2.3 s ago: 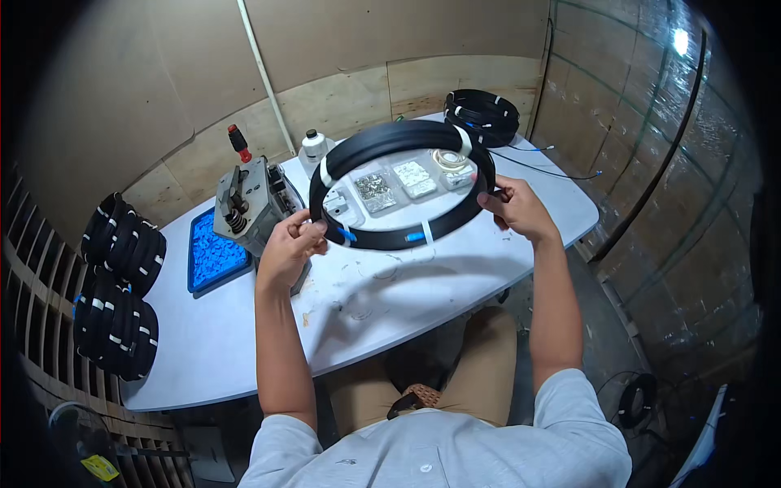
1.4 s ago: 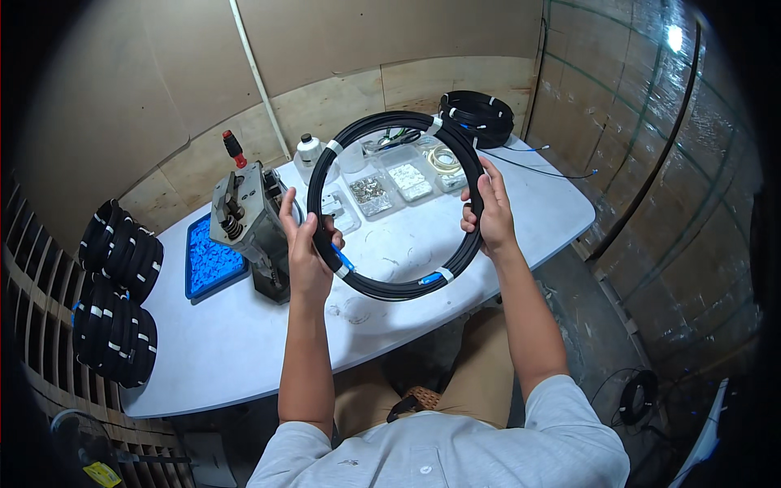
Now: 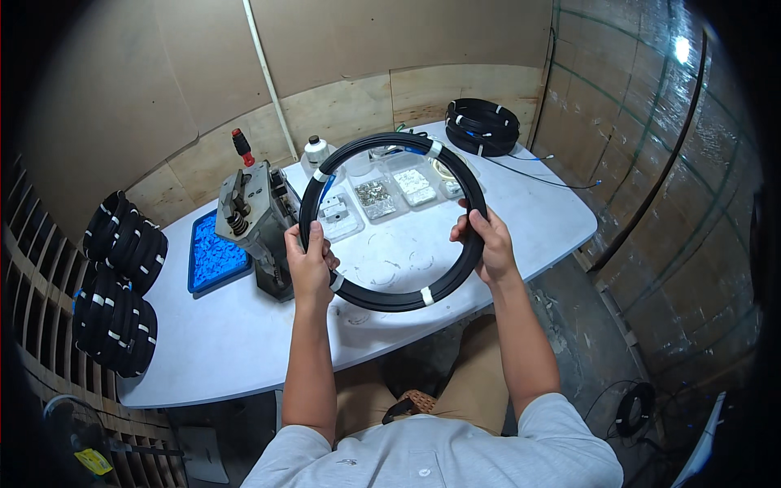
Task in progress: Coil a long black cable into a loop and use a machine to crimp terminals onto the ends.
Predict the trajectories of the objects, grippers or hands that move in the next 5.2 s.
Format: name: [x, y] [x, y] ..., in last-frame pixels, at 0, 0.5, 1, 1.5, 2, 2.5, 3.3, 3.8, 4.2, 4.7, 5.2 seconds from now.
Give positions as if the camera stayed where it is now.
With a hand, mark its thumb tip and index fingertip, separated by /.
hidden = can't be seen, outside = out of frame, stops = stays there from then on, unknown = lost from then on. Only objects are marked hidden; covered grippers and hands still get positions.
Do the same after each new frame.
black cable coil with four white tape bands: [393, 222] [406, 210] [386, 199] [352, 210] [338, 220] [340, 224] [365, 235] [359, 246] [354, 246] [293, 198] [242, 236]
left hand: [315, 220]/[311, 229] [298, 217]/[307, 203] [310, 216]/[309, 219] [307, 258]/[292, 254] [267, 258]/[267, 246] [270, 258]/[263, 256] [228, 239]/[265, 215] [290, 251]/[280, 218] [285, 223]/[257, 195] [304, 276]/[292, 268] [192, 294]/[184, 279]
right hand: [473, 207]/[459, 203] [481, 209]/[474, 185] [462, 223]/[464, 196] [437, 192]/[432, 195] [432, 194]/[417, 160] [450, 169]/[420, 151] [430, 252]/[440, 202] [446, 220]/[424, 207] [428, 226]/[426, 209] [356, 253]/[366, 237] [320, 229]/[322, 189]

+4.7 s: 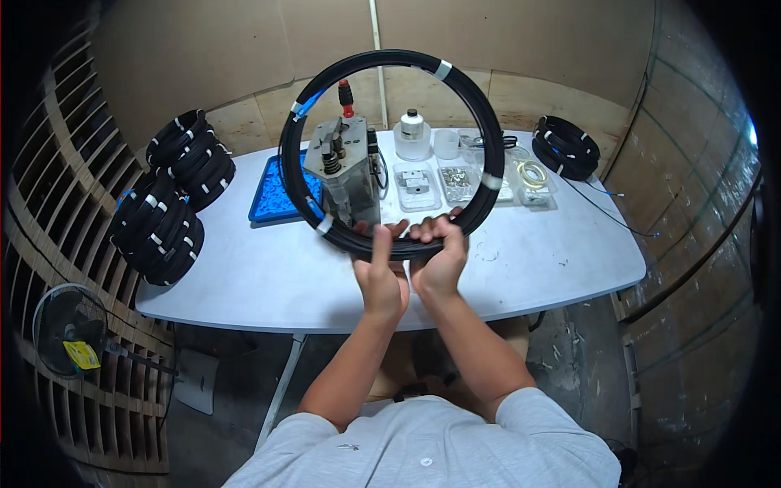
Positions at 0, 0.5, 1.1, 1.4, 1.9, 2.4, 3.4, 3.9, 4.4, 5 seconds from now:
black cable coil with four white tape bands: [392, 155] [338, 173] [281, 207] [261, 220] [195, 244] [129, 207] [134, 206] stops
left hand: [381, 230]/[369, 220] [264, 216]/[258, 200] [232, 273]/[220, 275] [216, 287]/[187, 270] [161, 303]/[135, 301] [95, 231]/[89, 235] [103, 227]/[105, 227] stops
right hand: [437, 222]/[450, 211] [416, 189]/[424, 154] [361, 234]/[372, 206] [337, 227]/[346, 190] [264, 216]/[255, 185] [160, 167]/[164, 157] [150, 169]/[156, 163] stops

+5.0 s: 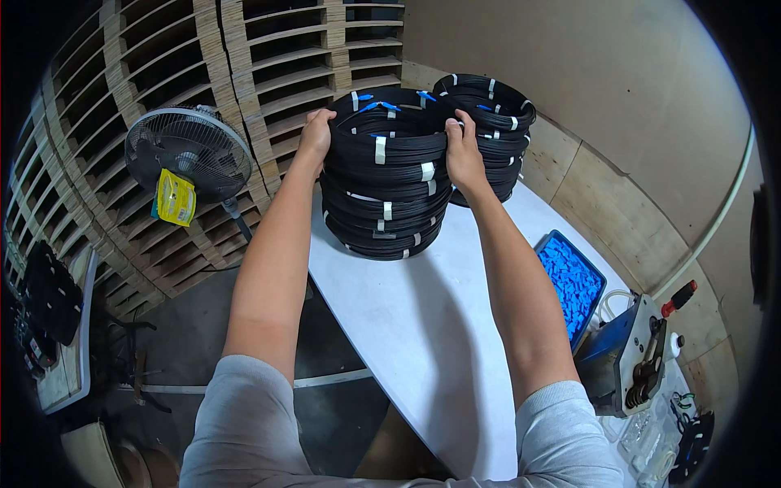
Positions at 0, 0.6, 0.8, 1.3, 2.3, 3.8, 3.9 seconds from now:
black cable coil with four white tape bands: [389, 126] [380, 129] [389, 127] [403, 150] stops
left hand: [329, 112]/[331, 112] [322, 113]/[326, 113] [329, 114]/[334, 115] [375, 183]/[365, 167] unknown
right hand: [452, 119]/[459, 113] [443, 121]/[451, 113] [452, 121]/[459, 115] [456, 200]/[463, 186] unknown

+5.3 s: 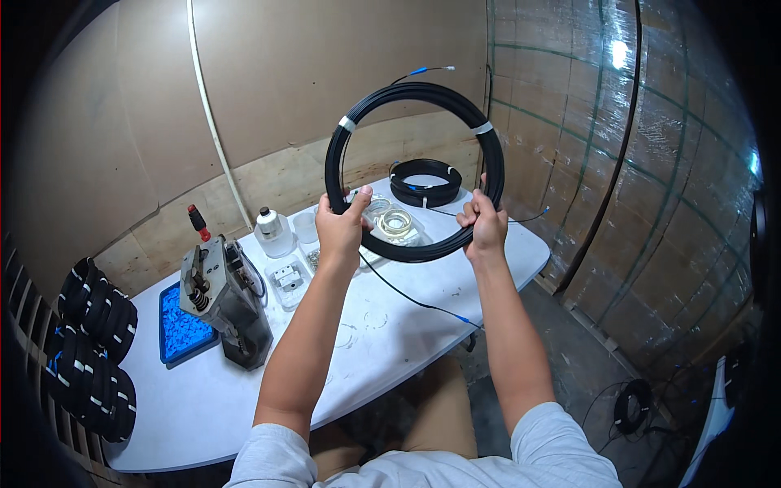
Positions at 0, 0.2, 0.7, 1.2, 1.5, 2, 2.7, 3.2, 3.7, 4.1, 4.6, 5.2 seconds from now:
black cable coil with loose blue-tipped ends: [415, 172] [403, 179] [407, 174] [401, 208] [382, 213] [344, 190] [383, 220] [387, 237] [397, 296] [405, 313] [400, 317] [397, 319]
left hand: [365, 186]/[352, 192] [351, 199]/[338, 210] [348, 220]/[336, 220] [331, 214]/[331, 221] [327, 231]/[320, 243] [309, 243]/[310, 259] [392, 215]/[399, 160] [362, 191]/[351, 181] [359, 274]/[348, 278] [371, 291]/[352, 290] [378, 285]/[359, 285] [372, 284]/[354, 284]
right hand: [476, 190]/[479, 175] [466, 198]/[470, 182] [476, 191]/[477, 191] [469, 188]/[466, 184] [445, 170]/[450, 156] [398, 251]/[413, 233] [415, 187]/[418, 179] [420, 206]/[416, 172] [431, 259]/[431, 250] [439, 283]/[444, 277] [440, 301]/[454, 288] [438, 304]/[448, 292]

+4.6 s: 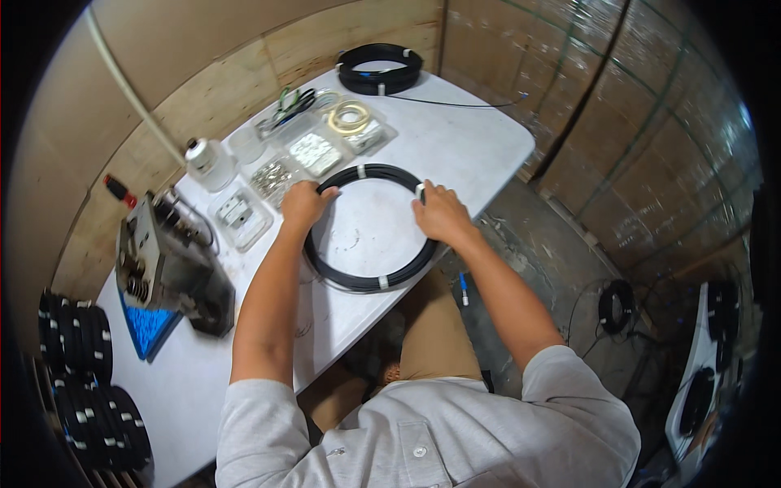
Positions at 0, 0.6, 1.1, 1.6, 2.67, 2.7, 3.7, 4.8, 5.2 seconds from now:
black cable coil with loose blue-tipped ends: [370, 227] [365, 230] [370, 230] [372, 229] [368, 227] [367, 228] [371, 227] [351, 240] [335, 247]
left hand: [337, 193]/[315, 197] [330, 193]/[309, 197] [331, 193]/[318, 194] [332, 193]/[317, 195] [328, 189]/[312, 190] [329, 189]/[312, 191] [267, 268]/[255, 250] [244, 314]/[239, 312] [222, 325]/[220, 325]
right hand: [414, 202]/[427, 185] [412, 206]/[421, 190] [337, 188]/[328, 178] [389, 179]/[362, 164] [400, 220]/[404, 193] [401, 213]/[406, 186] [320, 188]/[322, 176] [252, 309]/[249, 306] [244, 303]/[241, 298]

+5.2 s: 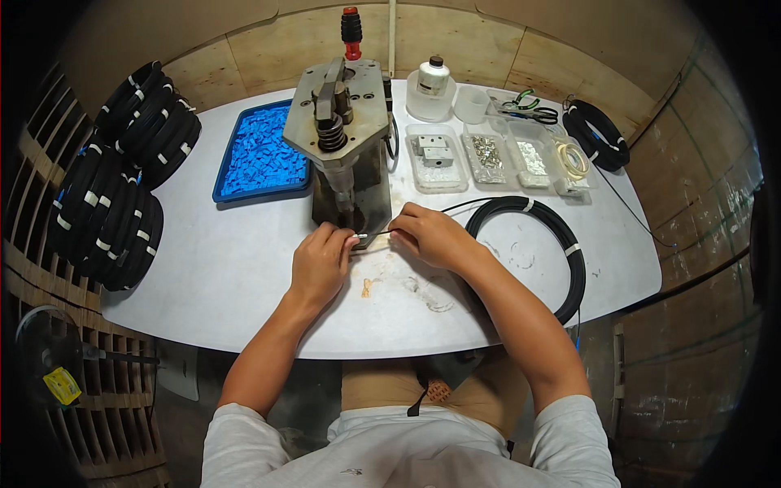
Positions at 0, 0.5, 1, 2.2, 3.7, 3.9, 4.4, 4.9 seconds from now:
left hand: [354, 239]/[351, 237] [335, 225]/[339, 218] stops
right hand: [393, 238]/[392, 231] [391, 225]/[375, 213] [388, 226]/[374, 215] [384, 223]/[380, 214] stops

